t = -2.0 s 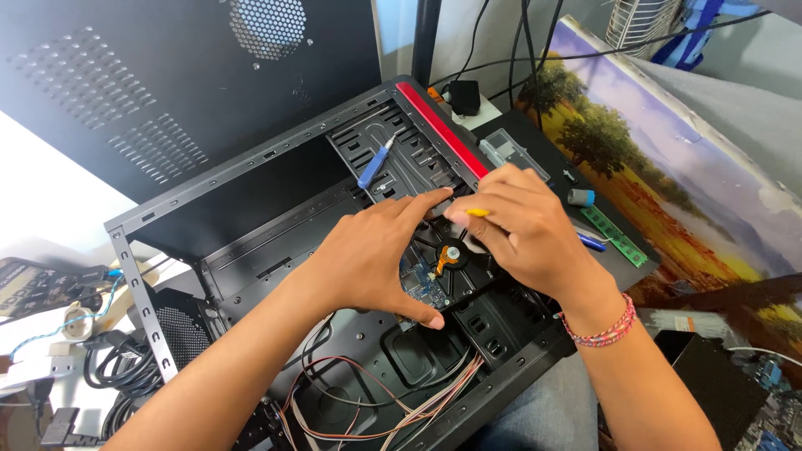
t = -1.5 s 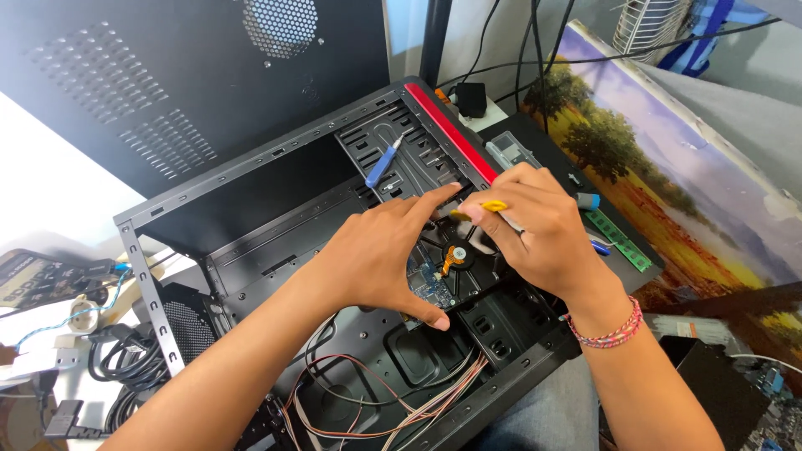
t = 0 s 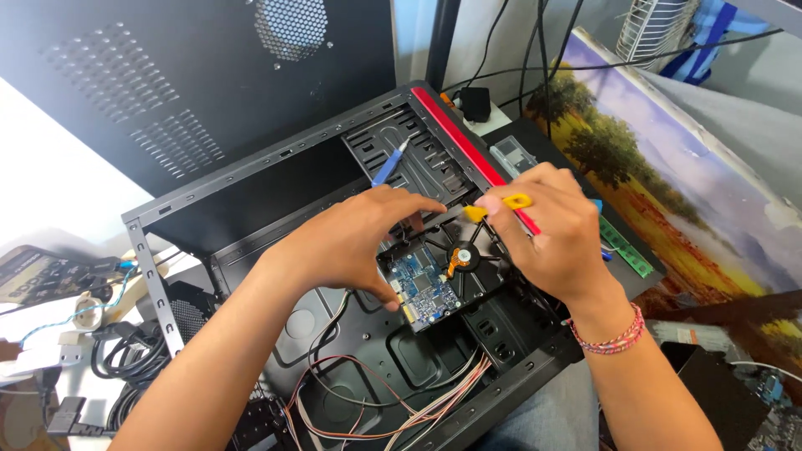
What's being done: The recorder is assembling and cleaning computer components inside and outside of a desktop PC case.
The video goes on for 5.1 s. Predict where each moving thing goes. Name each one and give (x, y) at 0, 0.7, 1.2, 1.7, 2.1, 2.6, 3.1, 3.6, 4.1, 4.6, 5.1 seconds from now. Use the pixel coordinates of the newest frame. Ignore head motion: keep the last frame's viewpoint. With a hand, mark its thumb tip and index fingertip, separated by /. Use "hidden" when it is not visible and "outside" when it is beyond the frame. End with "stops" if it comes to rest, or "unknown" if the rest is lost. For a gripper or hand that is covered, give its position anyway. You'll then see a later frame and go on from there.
left hand: (393, 310)/(444, 205) (387, 305)/(387, 246) stops
right hand: (483, 206)/(484, 202) (497, 191)/(498, 194) (492, 196)/(502, 203) (491, 197)/(496, 198) (486, 206)/(488, 205) (483, 207)/(482, 202) (487, 205)/(485, 204) (481, 215)/(476, 219) (499, 196)/(499, 197) (499, 193)/(505, 193) (499, 200)/(499, 201)

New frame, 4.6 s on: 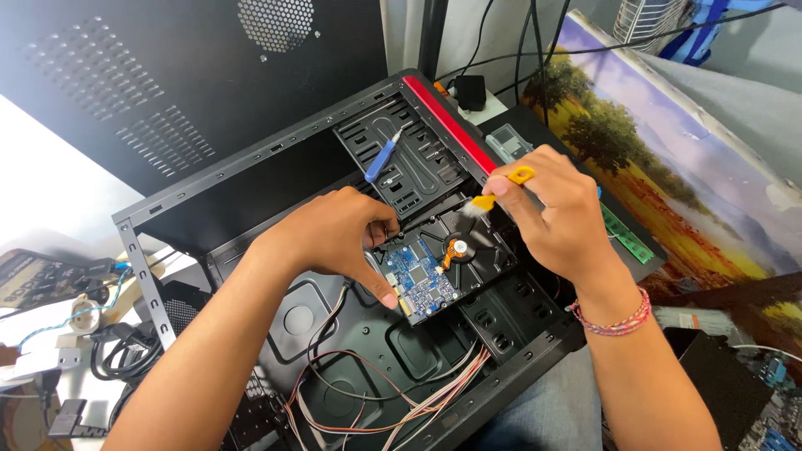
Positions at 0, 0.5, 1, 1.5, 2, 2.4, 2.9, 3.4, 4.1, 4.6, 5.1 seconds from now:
small yellow cleaning brush: (497, 192) (493, 197) (472, 202) (435, 231) (437, 238) (445, 229) (480, 201) (484, 197) (494, 194) stops
left hand: (386, 307)/(383, 240) (385, 307)/(384, 238) (383, 309)/(383, 241) (382, 300)/(373, 250) (381, 301)/(376, 248) (381, 302)/(378, 247) (386, 305)/(382, 244) (390, 306)/(383, 242) (391, 306)/(385, 240) (395, 312)/(387, 238) (457, 325)/(451, 191)
right hand: (490, 182)/(496, 183) (490, 190)/(490, 191) (465, 202)/(463, 199) (442, 243)/(430, 229) (444, 245)/(436, 230) (454, 239)/(442, 228) (474, 211)/(471, 202) (486, 195)/(483, 190) (491, 186)/(491, 184) (486, 196)/(483, 194) (492, 188)/(489, 187)

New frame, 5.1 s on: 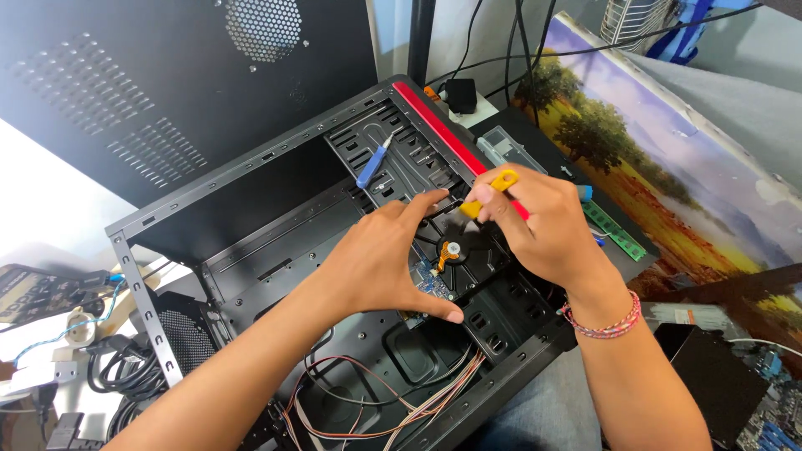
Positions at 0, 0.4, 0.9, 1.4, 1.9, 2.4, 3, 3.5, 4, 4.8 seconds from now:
small yellow cleaning brush: (485, 197) (486, 192) (494, 191) (494, 194) (489, 194) (488, 194) (496, 202) (496, 209) (488, 213) (482, 217)
left hand: (454, 325)/(444, 193) (464, 309)/(439, 193) stops
right hand: (485, 188)/(482, 187) (481, 193)/(481, 195) (489, 185)/(478, 179) (490, 186)/(491, 175) (485, 189)/(484, 177) (483, 193)/(481, 185) (495, 184)/(485, 173) (486, 193)/(475, 178) (474, 207)/(456, 184) (471, 212)/(455, 191)

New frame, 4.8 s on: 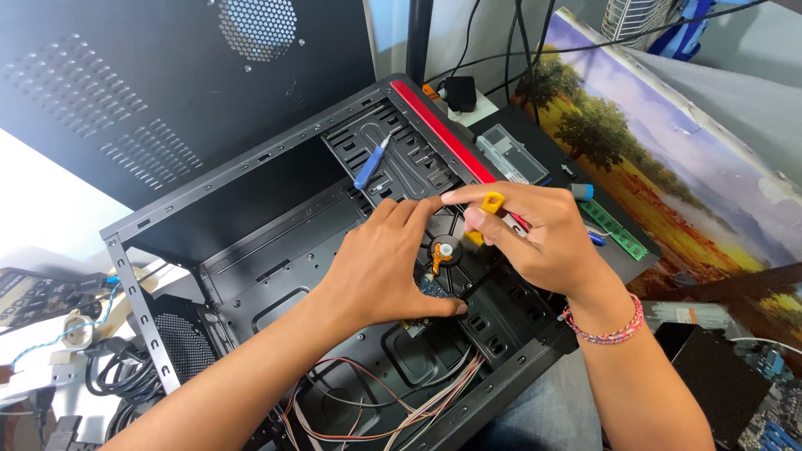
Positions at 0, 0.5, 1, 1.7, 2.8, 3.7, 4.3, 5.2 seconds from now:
small yellow cleaning brush: (482, 219) (487, 215) (486, 207) (486, 215) (445, 230) (478, 236) (474, 244) (482, 241)
hard drive with blue circuit board: (434, 263) (435, 264) (434, 263) (436, 265) (417, 278) (421, 261) stops
left hand: (460, 311)/(437, 199) (462, 312)/(439, 199) (461, 313)/(441, 200) (462, 316)/(442, 198) (373, 320)/(415, 213) (399, 323)/(430, 215) (402, 333)/(435, 216) (409, 341)/(437, 208)
right hand: (471, 214)/(454, 194) (478, 207)/(462, 187) (471, 202)/(462, 191) (476, 204)/(464, 193) (445, 227)/(429, 208) (478, 223)/(463, 203) (477, 228)/(462, 218) (482, 227)/(461, 218)

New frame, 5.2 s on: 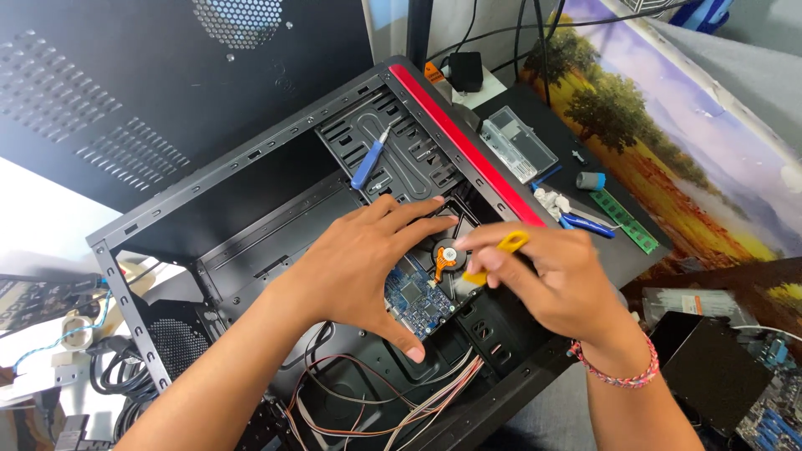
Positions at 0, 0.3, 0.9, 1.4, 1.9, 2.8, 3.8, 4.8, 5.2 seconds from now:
small yellow cleaning brush: (493, 261) (488, 263) (496, 254) (483, 283) (479, 282) (499, 258) (502, 251) stops
left hand: (414, 361)/(444, 219) (414, 363)/(443, 218) (414, 364)/(446, 218) (414, 365)/(446, 218) (415, 364)/(446, 219) (415, 368)/(447, 221) (460, 327)/(444, 202) (446, 322)/(432, 194) (446, 324)/(433, 195)
right hand: (492, 246)/(470, 234) (478, 259)/(457, 247) (494, 242)/(474, 223) (474, 287)/(452, 275) (476, 279)/(458, 270) (490, 256)/(477, 256) (495, 239)/(477, 228) (495, 231)/(478, 231) (495, 234)/(480, 212)

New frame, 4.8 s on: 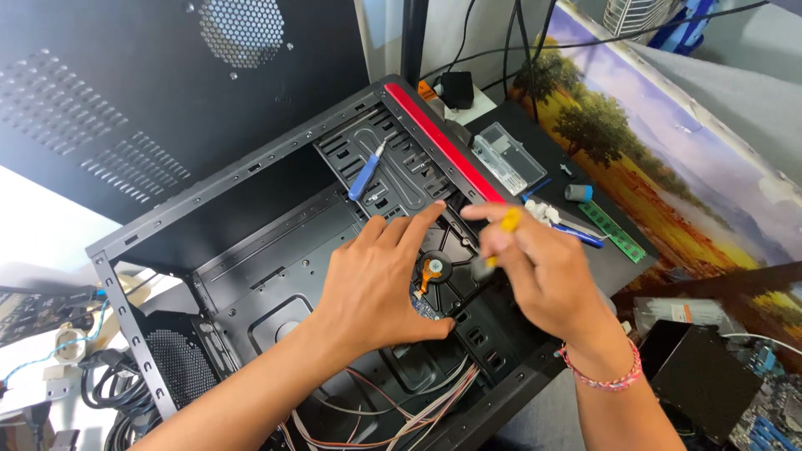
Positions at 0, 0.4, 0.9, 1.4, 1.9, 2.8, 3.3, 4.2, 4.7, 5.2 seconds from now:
small yellow cleaning brush: (497, 244) (497, 250) (486, 251) (492, 250) (511, 239) (474, 239) (389, 275) (243, 303) (296, 283) (293, 280)
hard drive with blue circuit board: (421, 279) (422, 280) (423, 278) (422, 278) (422, 278) (423, 284) (400, 317) (248, 362) (286, 327) (288, 323)
left hand: (446, 324)/(432, 200) (446, 325)/(434, 200) (445, 324)/(434, 199) (444, 323)/(434, 201) (448, 325)/(434, 203) (442, 330)/(432, 201) (353, 315)/(350, 259) (292, 417)/(201, 268) (324, 393)/(253, 256) (323, 377)/(263, 238)
right hand: (493, 235)/(476, 235) (493, 237)/(478, 217) (471, 260)/(463, 238) (476, 256)/(467, 239) (495, 229)/(490, 221) (476, 235)/(462, 226) (441, 369)/(357, 261) (288, 421)/(212, 294) (312, 400)/(269, 269) (304, 404)/(260, 264)

